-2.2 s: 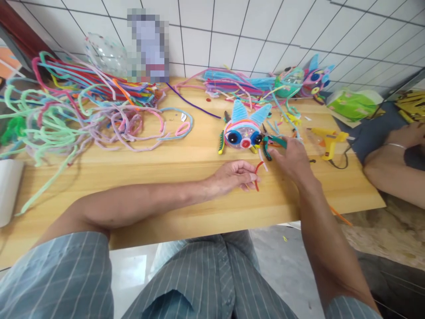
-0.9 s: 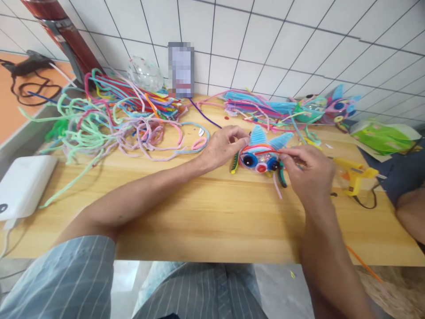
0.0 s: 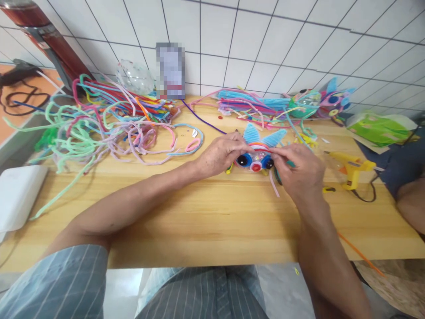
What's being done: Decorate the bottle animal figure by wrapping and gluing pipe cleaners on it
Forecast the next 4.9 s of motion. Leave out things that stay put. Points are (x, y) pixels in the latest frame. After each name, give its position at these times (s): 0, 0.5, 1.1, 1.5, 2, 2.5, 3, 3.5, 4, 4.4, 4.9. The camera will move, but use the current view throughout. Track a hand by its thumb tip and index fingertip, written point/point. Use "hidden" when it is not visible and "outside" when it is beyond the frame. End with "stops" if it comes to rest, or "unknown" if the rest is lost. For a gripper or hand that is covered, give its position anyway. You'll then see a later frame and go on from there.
short red pipe cleaner piece: (258, 148) (259, 152) (260, 151) (260, 151) (260, 152) (260, 152) (260, 151) (260, 151) (270, 190) (266, 207) (265, 201)
green-handled pliers: (278, 173) (278, 173) (278, 173) (278, 173) (278, 173) (278, 173) (278, 173) (278, 173) (278, 173) (278, 173) (284, 163)
left hand: (246, 150)/(254, 156) (247, 150)/(254, 157) (246, 150)/(253, 156) (246, 150)/(253, 157) (246, 151)/(253, 157) (247, 151)/(254, 157) (243, 149)/(254, 155) (242, 149)/(254, 155) (267, 193)/(261, 195) (263, 210)/(260, 217) (263, 207)/(260, 209)
right hand: (274, 153)/(264, 153) (276, 157)/(269, 156) (275, 157)/(269, 155) (276, 156)/(270, 155) (275, 157)/(272, 159) (275, 159)/(273, 160) (275, 157)/(271, 159) (274, 155)/(270, 157) (277, 192)/(272, 198) (276, 203)/(275, 204) (293, 166)/(290, 162)

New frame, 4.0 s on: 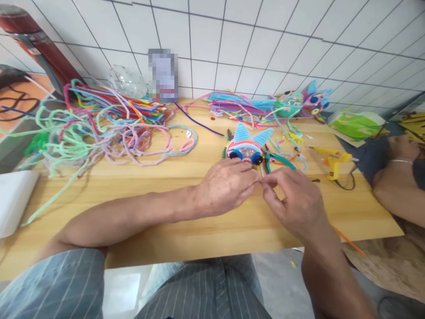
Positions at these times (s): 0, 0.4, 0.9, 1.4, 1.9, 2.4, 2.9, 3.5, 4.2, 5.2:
short red pipe cleaner piece: (260, 181) (258, 198) (257, 193) (260, 199) (258, 198) (257, 193) (260, 192) (258, 194) (258, 195) (250, 199)
green-handled pliers: (273, 159) (273, 159) (273, 158) (289, 169) (318, 188) (291, 206) (272, 208) (267, 204) (269, 204) (279, 150)
left hand: (257, 183)/(252, 186) (256, 202)/(254, 209) (256, 198)/(253, 201) (261, 205)/(256, 207) (262, 204)/(254, 207) (262, 199)/(256, 202) (260, 196)/(261, 202) (257, 198)/(260, 203) (257, 199)/(258, 205) (257, 200)/(256, 200)
right hand: (266, 182)/(262, 188) (267, 195)/(267, 195) (282, 161)/(279, 157) unknown

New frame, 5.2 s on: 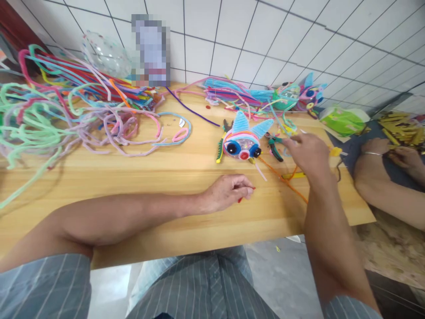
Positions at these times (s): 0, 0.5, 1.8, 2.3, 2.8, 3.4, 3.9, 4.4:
short red pipe cleaner piece: (246, 191) (250, 189) (266, 183) (234, 187) stops
yellow hot glue gun: (334, 153) (334, 153) (334, 153) (334, 153) (330, 144) (333, 143) (292, 151) (286, 149)
left hand: (253, 192)/(252, 193) (257, 192)/(251, 192) (265, 185)/(263, 187) (237, 192)/(233, 190) (236, 164)/(228, 125) (247, 161)/(243, 131) stops
right hand: (283, 140)/(289, 147) (258, 188)/(257, 187) (269, 183)/(267, 188) (326, 159)/(335, 164) (322, 145)/(324, 153) (308, 157)/(310, 159) (282, 163)/(281, 159) (279, 162)/(280, 160)

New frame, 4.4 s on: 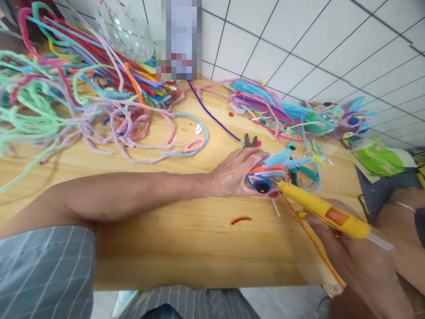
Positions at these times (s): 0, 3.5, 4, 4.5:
yellow hot glue gun: (327, 211) (345, 212) (342, 209) (339, 207)
right hand: (307, 214)/(307, 209) (325, 215)/(321, 212) (320, 213)/(317, 214) (318, 211)/(312, 207)

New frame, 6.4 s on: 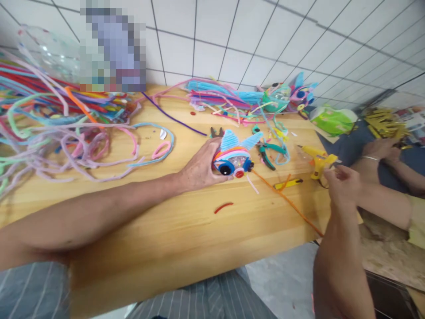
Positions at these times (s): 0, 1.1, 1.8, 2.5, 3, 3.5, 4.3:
short red pipe cleaner piece: (223, 206) (252, 167) (238, 158) (238, 161) stops
left hand: (235, 178)/(230, 142) (238, 181)/(235, 147) (238, 182)/(235, 147) (229, 163)/(230, 146) stops
right hand: (321, 166)/(331, 170) (260, 171)/(261, 170) (248, 160)/(249, 163) (247, 161)/(247, 163) (249, 161)/(248, 160) (249, 161)/(249, 166) (246, 162)/(251, 167)

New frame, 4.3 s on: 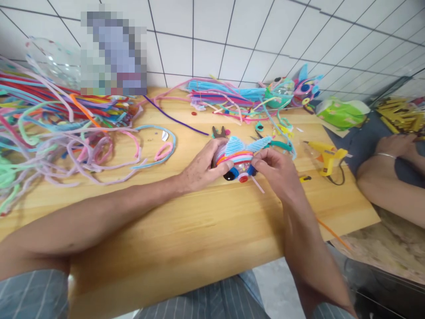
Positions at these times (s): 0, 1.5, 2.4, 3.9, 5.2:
right hand: (250, 160)/(256, 165) (244, 159)/(247, 151) (244, 158)/(246, 153) (245, 159)/(245, 153) (239, 158)/(243, 151)

